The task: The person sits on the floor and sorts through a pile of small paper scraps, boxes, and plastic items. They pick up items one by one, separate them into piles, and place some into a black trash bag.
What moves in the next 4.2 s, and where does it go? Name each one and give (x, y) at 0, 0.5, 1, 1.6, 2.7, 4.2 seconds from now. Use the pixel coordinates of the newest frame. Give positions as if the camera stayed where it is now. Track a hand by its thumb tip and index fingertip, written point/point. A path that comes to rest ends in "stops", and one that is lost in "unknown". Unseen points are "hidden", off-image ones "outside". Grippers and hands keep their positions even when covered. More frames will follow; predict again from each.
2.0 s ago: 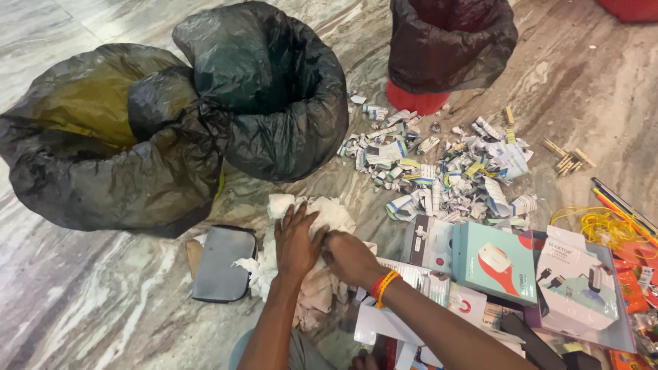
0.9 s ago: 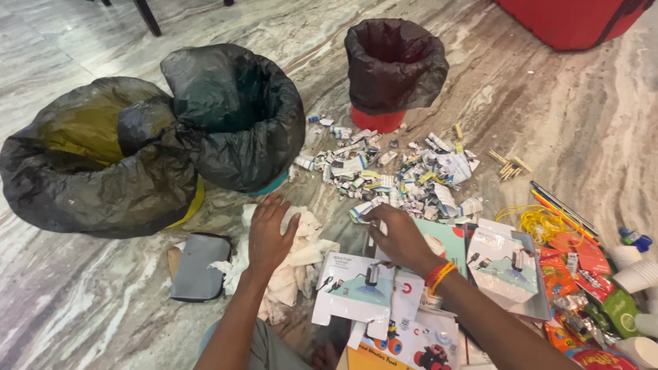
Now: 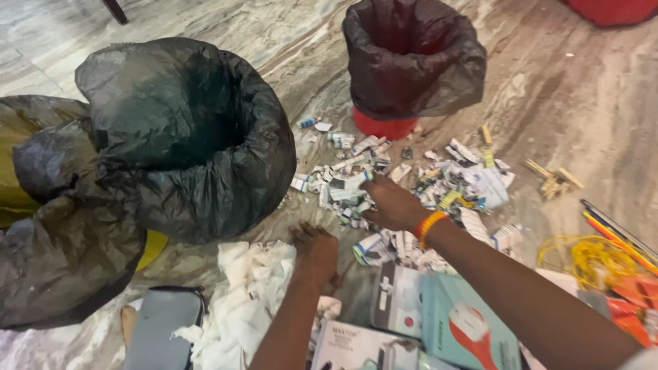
pile of printed paper scraps: (422, 190) (424, 201) (427, 191) (436, 193) (428, 196) (418, 186)
left hand: (335, 284)/(315, 224) (329, 285)/(316, 233) (328, 286)/(320, 240) stops
right hand: (364, 217)/(363, 187) (383, 190)/(370, 181) (401, 270)/(367, 223) (450, 150)/(455, 125) (464, 205)/(481, 170) (458, 237)/(457, 217)

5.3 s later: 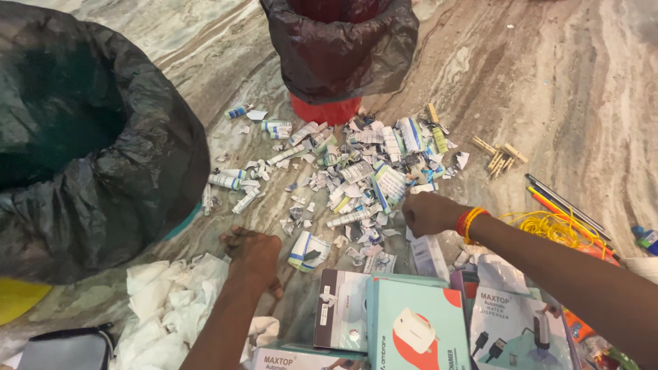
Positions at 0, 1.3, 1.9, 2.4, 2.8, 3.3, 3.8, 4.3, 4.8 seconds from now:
pile of printed paper scraps: (365, 173) (365, 173) (368, 162) (372, 163) (376, 156) (384, 161) (379, 165) (373, 166) (366, 149)
left hand: (274, 295)/(263, 241) (277, 295)/(265, 243) (276, 294)/(266, 242) (277, 295)/(266, 243) (276, 293)/(264, 241) (276, 295)/(261, 241) (271, 272)/(261, 244) (271, 291)/(258, 250) (285, 244)/(269, 231)
right hand: (416, 230)/(415, 226) (399, 248)/(402, 223) (351, 231)/(344, 199) (352, 230)/(321, 215) (381, 229)/(354, 198) (326, 232)/(317, 203) (236, 221)/(222, 199) (301, 195)/(297, 167) (224, 175)/(204, 151)

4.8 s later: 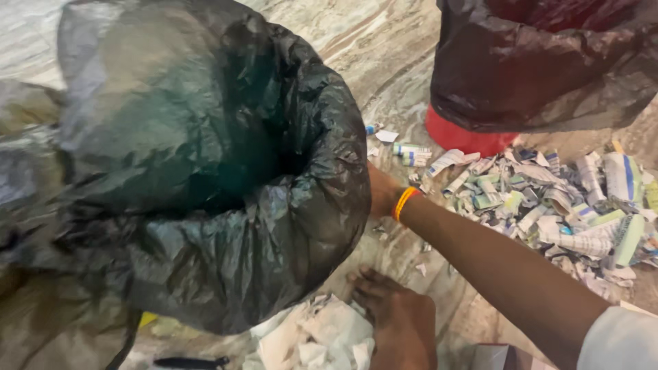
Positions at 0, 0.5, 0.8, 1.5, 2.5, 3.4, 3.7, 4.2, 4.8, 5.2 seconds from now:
pile of printed paper scraps: (555, 206) (555, 206) (569, 227) (577, 243) (610, 247) (553, 243) (541, 244) (536, 242) (600, 279) (600, 279)
left hand: (398, 297)/(378, 275) (394, 298)/(374, 277) (379, 299)/(364, 277) (371, 361)/(354, 291) (377, 368)/(359, 290) (374, 365)/(361, 291) (373, 364)/(359, 290) (370, 357)/(358, 286) (376, 318)/(376, 288) outside
right hand: (334, 199)/(317, 169) (368, 179)/(362, 154) (421, 226)/(409, 195) (499, 173)/(506, 139) (424, 276)/(416, 250) (536, 213)/(545, 181) (572, 190)/(595, 167) (572, 217)/(585, 190) outside outside

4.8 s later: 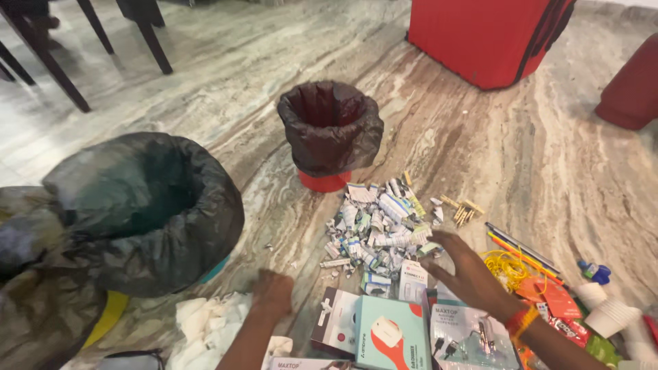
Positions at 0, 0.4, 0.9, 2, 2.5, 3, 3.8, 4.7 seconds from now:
teal bin with black liner: (149, 214) (149, 214) (149, 214) (149, 214) (169, 227) (155, 237) outside outside
left hand: (285, 304)/(284, 286) (284, 303)/(285, 303) (160, 369)/(156, 366) outside outside outside outside outside
right hand: (426, 264)/(432, 239) (451, 317)/(454, 283) outside/(453, 340) (199, 360)/(194, 323) (176, 291)/(161, 249) (187, 265)/(183, 256) outside outside

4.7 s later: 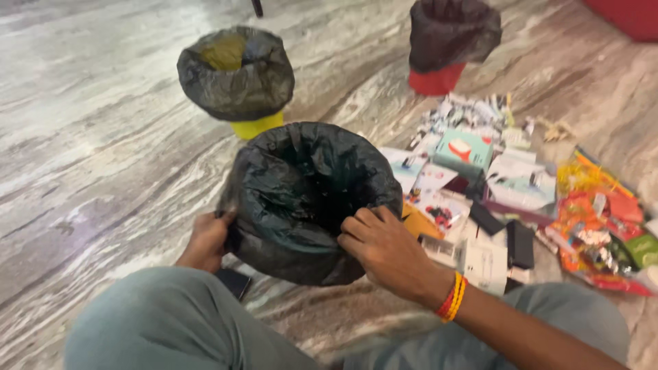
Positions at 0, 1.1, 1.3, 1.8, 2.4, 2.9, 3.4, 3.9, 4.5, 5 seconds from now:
teal bin with black liner: (311, 202) (324, 224) (325, 222) (329, 226) (329, 226) (334, 222) (335, 209) (336, 207) (337, 219) (332, 247)
purple box tray with Maxtop packaging: (521, 185) (521, 185) (521, 185) (521, 185) (521, 185) (521, 185) (520, 185) (526, 188) (509, 156) (364, 201)
left hand: (234, 209)/(239, 216) (286, 167)/(292, 168) (252, 159)/(290, 167) (324, 197)/(326, 186) (335, 186)/(335, 164) (338, 155)/(329, 149) (337, 155)/(328, 151) (336, 157)/(328, 152) (337, 156)/(330, 147) (306, 152)/(300, 161)
right hand: (356, 253)/(342, 239) (380, 253)/(403, 223) (392, 262)/(383, 241) (363, 246)/(370, 231) (353, 249)/(364, 230) (518, 216)/(529, 208) (546, 189)/(554, 202) (554, 204)/(551, 205) (563, 167)/(558, 157) (398, 180)/(397, 166)

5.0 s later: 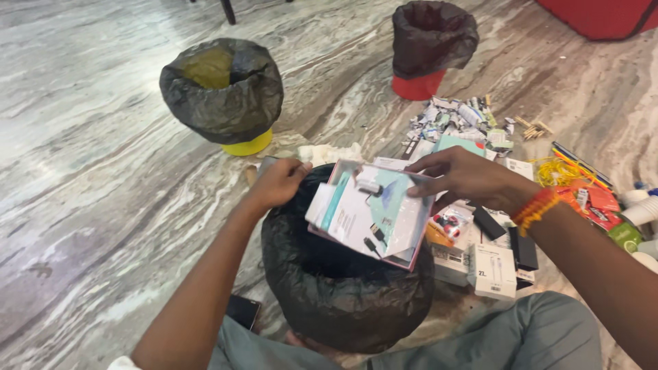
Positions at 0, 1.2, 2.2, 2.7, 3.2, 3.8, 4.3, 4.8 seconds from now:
teal bin with black liner: (345, 262) (353, 244) (352, 236) (351, 236) (353, 226) (352, 235) stops
purple box tray with Maxtop packaging: (372, 213) (343, 243) stops
slim white Konnect cable box: (519, 170) (519, 170) (519, 170) (519, 170) (516, 176) (504, 119) (352, 222) (325, 241)
right hand: (410, 192)/(405, 177) (369, 228)/(364, 217) (391, 194)/(383, 187) (529, 199)/(535, 193) (504, 196)/(531, 200) (522, 141)/(534, 131) (372, 214)/(373, 199) (341, 220)/(337, 215)

